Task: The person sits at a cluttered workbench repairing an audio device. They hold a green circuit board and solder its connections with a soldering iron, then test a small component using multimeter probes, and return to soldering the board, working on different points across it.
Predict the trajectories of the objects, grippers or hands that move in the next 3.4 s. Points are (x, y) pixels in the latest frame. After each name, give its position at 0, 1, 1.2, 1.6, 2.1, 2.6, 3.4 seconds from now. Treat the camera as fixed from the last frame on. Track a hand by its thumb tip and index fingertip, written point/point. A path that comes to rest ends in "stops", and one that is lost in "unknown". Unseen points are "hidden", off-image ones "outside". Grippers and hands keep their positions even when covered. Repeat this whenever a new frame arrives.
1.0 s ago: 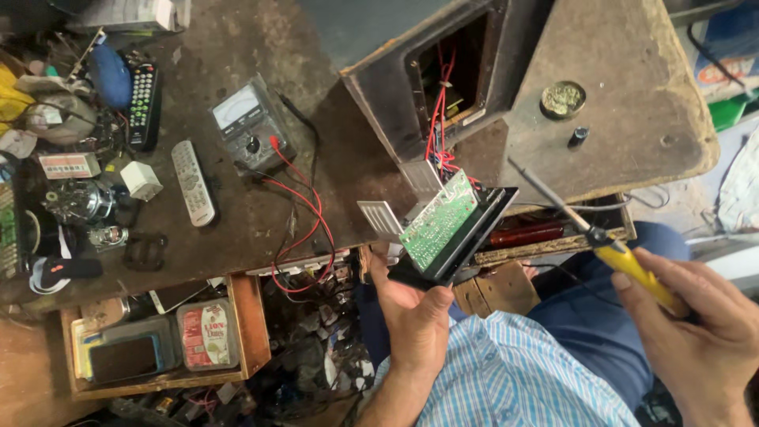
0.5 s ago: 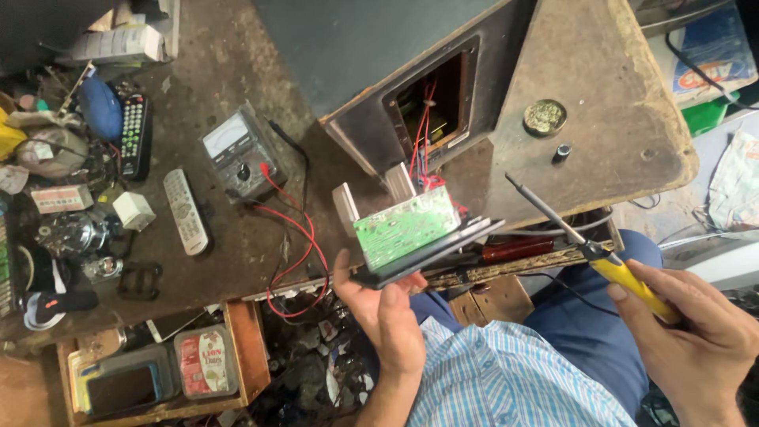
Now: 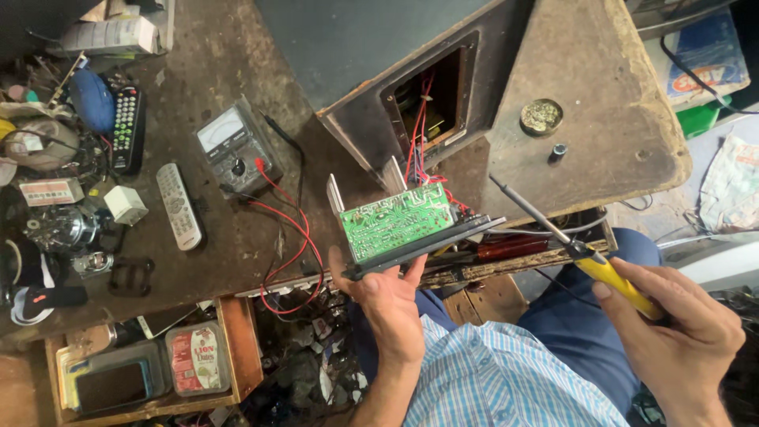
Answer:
green circuit board with black panel: (398, 228) (416, 250) (428, 237) (415, 219) (403, 235) (403, 227) (405, 225)
yellow-handled soldering iron: (581, 253) (593, 261) (591, 249) (576, 261) (562, 268) (533, 244) (516, 240)
left hand: (366, 278)/(334, 240) (433, 288)/(328, 241) (440, 276)/(326, 206) (404, 237)/(310, 190) (393, 264)/(362, 244) (395, 253)/(354, 232) (401, 253)/(358, 233)
right hand: (603, 284)/(622, 258) (616, 293)/(632, 273) (611, 285)/(631, 262) (599, 289)/(620, 264) (594, 290)/(609, 264) (567, 268)/(572, 241) (552, 265)/(554, 238)

